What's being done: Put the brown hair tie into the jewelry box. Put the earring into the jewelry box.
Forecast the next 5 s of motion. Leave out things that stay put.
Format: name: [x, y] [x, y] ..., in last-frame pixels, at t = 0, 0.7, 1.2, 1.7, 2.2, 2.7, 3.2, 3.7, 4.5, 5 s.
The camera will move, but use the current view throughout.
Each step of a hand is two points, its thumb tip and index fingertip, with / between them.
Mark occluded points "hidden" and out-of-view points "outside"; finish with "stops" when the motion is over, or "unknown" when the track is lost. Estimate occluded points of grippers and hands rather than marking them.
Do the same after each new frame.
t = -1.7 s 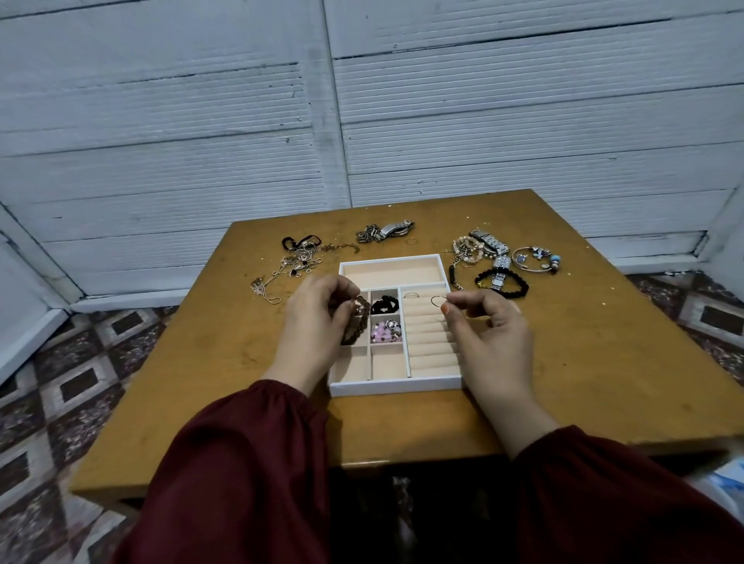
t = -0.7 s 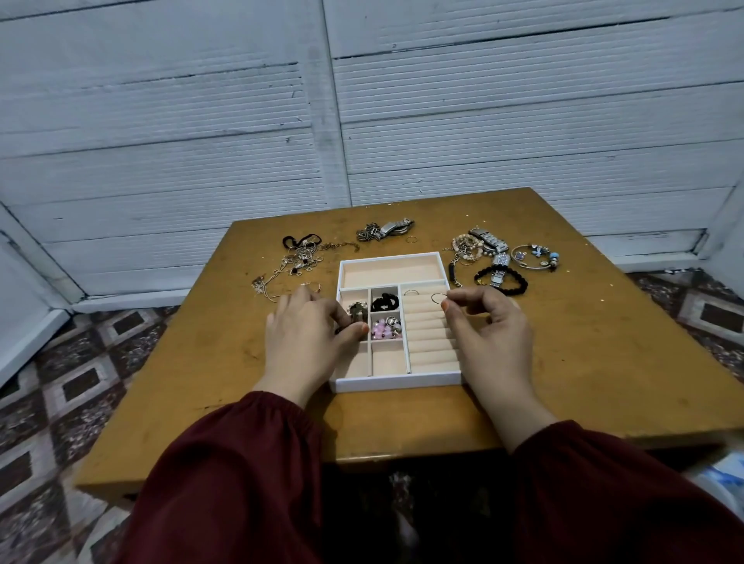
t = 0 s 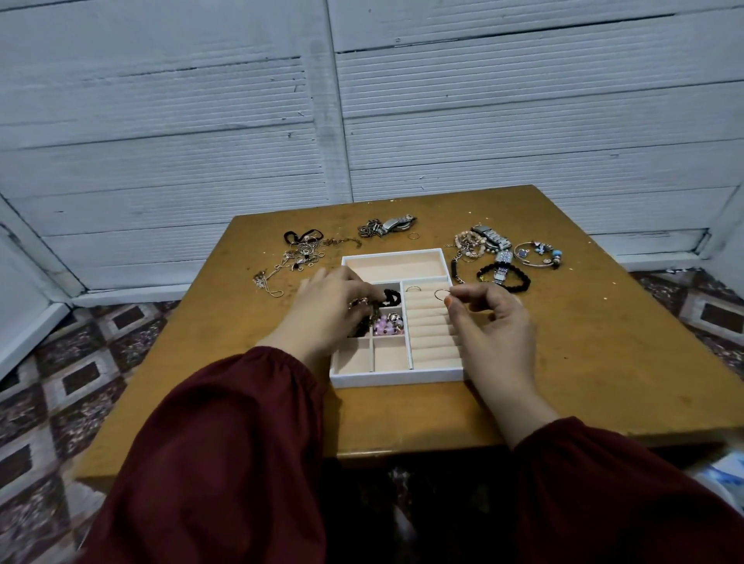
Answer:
thin metal ring: [442, 294] [443, 294] [443, 294] [443, 291] [439, 277] [435, 285] stops
left hand: [370, 301]/[387, 288] [336, 323]/[349, 324] [341, 311]/[341, 321] [319, 327]/[306, 302] [324, 326]/[283, 299] [324, 326]/[282, 298] [325, 325]/[282, 298] [325, 326]/[284, 298] [292, 307]/[280, 294] [281, 300]/[281, 288]
right hand: [449, 298]/[450, 289] [452, 296]/[451, 288] [450, 297]/[451, 292] [450, 295]/[451, 288] [444, 275]/[443, 273] [440, 276]/[435, 276] [445, 277]/[431, 280] [446, 277]/[434, 277] [331, 278]/[318, 275] [314, 280]/[313, 273]

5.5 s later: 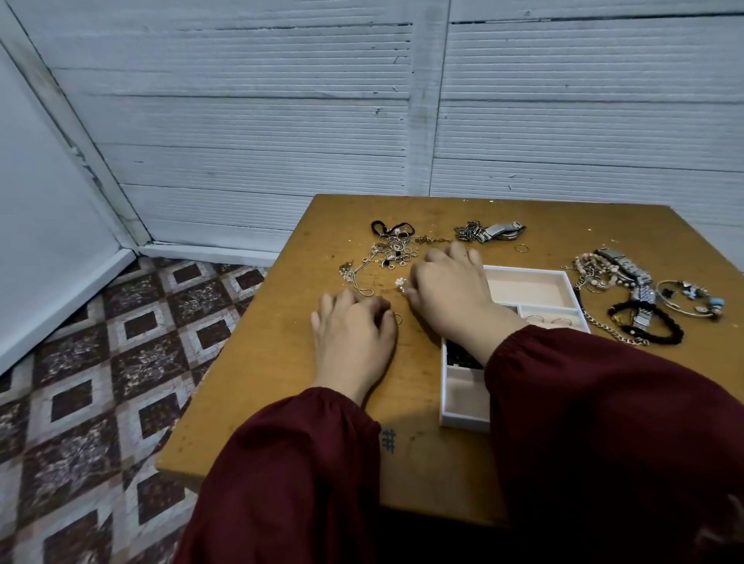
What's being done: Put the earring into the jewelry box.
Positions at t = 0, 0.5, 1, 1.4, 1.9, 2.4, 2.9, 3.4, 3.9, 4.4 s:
gold hoop with white flower: [402, 285] [406, 285] [423, 288] [479, 335] [500, 387] [495, 395] [500, 400] stops
thin metal ring: [395, 317] [394, 316] [401, 320] [421, 324] [465, 349] [468, 351] [470, 349] [515, 338] [540, 318] [554, 330]
left hand: [389, 304]/[386, 297] [395, 309]/[388, 305] [398, 311]/[395, 307] [414, 318]/[415, 316] [447, 347]/[454, 347] [453, 351]/[453, 349] [455, 349]/[457, 349] [502, 335]/[506, 336] [535, 305]/[533, 305] [556, 318]/[553, 319]
right hand: [407, 281]/[412, 274] [405, 283]/[412, 282] [424, 290]/[427, 289] [484, 337]/[481, 335] [512, 389]/[508, 377] [513, 389]/[512, 382] [506, 387]/[504, 377] [618, 380]/[609, 341] [610, 389]/[601, 345] [612, 388]/[603, 345]

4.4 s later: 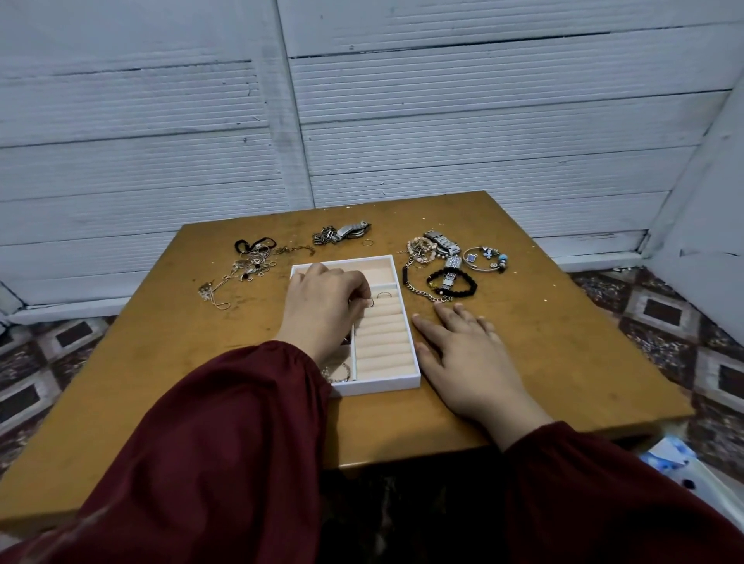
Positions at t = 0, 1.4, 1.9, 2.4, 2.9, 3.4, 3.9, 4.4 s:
left hand: [368, 292]/[367, 294] [359, 293]/[363, 294] [350, 290]/[357, 290] [312, 288]/[320, 286] [195, 286]/[204, 278] [175, 280]/[179, 272] [204, 272]/[201, 279] [197, 268]/[197, 279]
right hand: [414, 338]/[412, 307] [416, 338]/[413, 307] [418, 338]/[416, 306] [351, 292]/[352, 282] [246, 276]/[250, 262] [214, 280]/[208, 270] [247, 248]/[237, 238] [236, 253]/[233, 249]

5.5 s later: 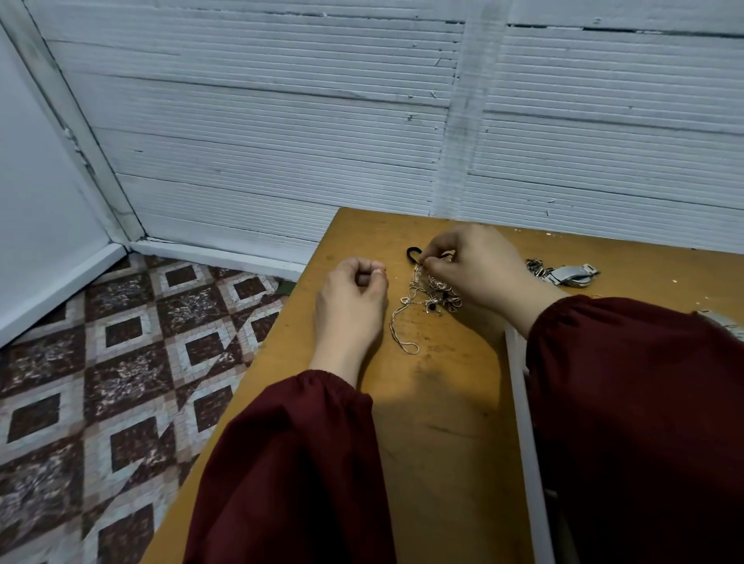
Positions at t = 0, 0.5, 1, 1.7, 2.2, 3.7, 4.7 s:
silver dangling earring: hidden [393, 298] [442, 343] [633, 471] outside [562, 536] [562, 536]
silver dangling earring: [417, 277] [435, 282] [494, 313] outside outside outside [567, 535]
left hand: [378, 269]/[385, 273] [391, 273]/[393, 268] [440, 304]/[449, 300] [622, 432]/[645, 442] outside/[691, 532] [559, 476]/[548, 476] [485, 470]/[446, 414]
right hand: [425, 255]/[418, 259] [439, 259]/[433, 264] [510, 302]/[504, 289] outside outside [743, 545]/outside [563, 501]/[578, 513]

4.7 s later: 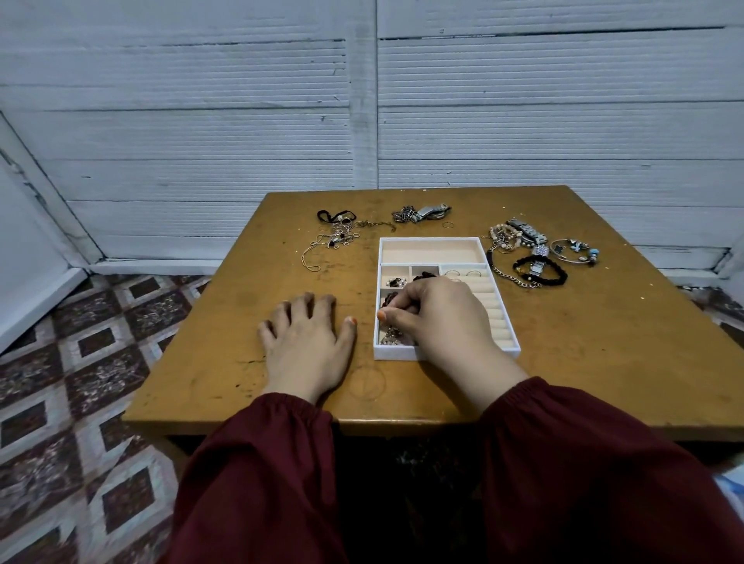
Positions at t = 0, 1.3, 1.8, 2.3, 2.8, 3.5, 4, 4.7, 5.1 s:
black stone chain earring: [331, 243] [331, 243] [331, 243] [331, 243] [331, 243] [319, 234] [315, 229] stops
black stone chain earring: [341, 237] [341, 237] [341, 237] [341, 237] [342, 234] [335, 225] [341, 187] [344, 199] [351, 202]
left hand: [349, 313]/[331, 294] [345, 305]/[330, 287] [314, 251]/[308, 237] [328, 225]/[325, 228] [329, 234]/[326, 237] [313, 224]/[315, 225] [309, 223]/[310, 218] [314, 223]/[314, 213] [315, 216]/[309, 206]
right hand: [377, 305]/[390, 314] [376, 288]/[369, 283] [357, 234]/[348, 229] [357, 223]/[352, 222] [343, 232]/[341, 230] [343, 223]/[343, 224] [349, 187]/[349, 188] [353, 200]/[353, 200] [359, 204]/[360, 206]

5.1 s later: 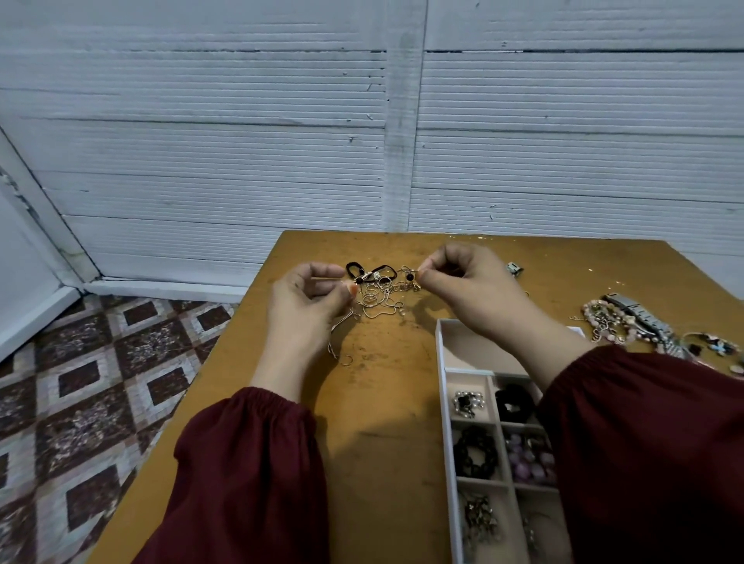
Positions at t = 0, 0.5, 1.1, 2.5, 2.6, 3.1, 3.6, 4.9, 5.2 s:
black stone chain earring: [353, 300] [392, 318] [506, 402] [591, 553] [589, 553] [575, 552] outside outside outside
black stone chain earring: [409, 278] [461, 280] [606, 376] [707, 500] [709, 503] [713, 511] [718, 522] [659, 537] [617, 563]
left hand: [352, 288]/[345, 274] [378, 288]/[388, 294] [480, 347]/[490, 361] [548, 464]/[553, 499] [548, 465]/[550, 495] [546, 474]/[524, 463] [566, 479]/[546, 473] [419, 461]/[383, 401] [415, 463]/[383, 401]
right hand: [416, 275]/[419, 281] [467, 273]/[473, 281] [605, 358]/[629, 379] [699, 481]/[737, 510] [704, 483]/[731, 507] [699, 492]/outside [704, 497]/outside [651, 518]/[685, 554] [618, 542]/[628, 559]

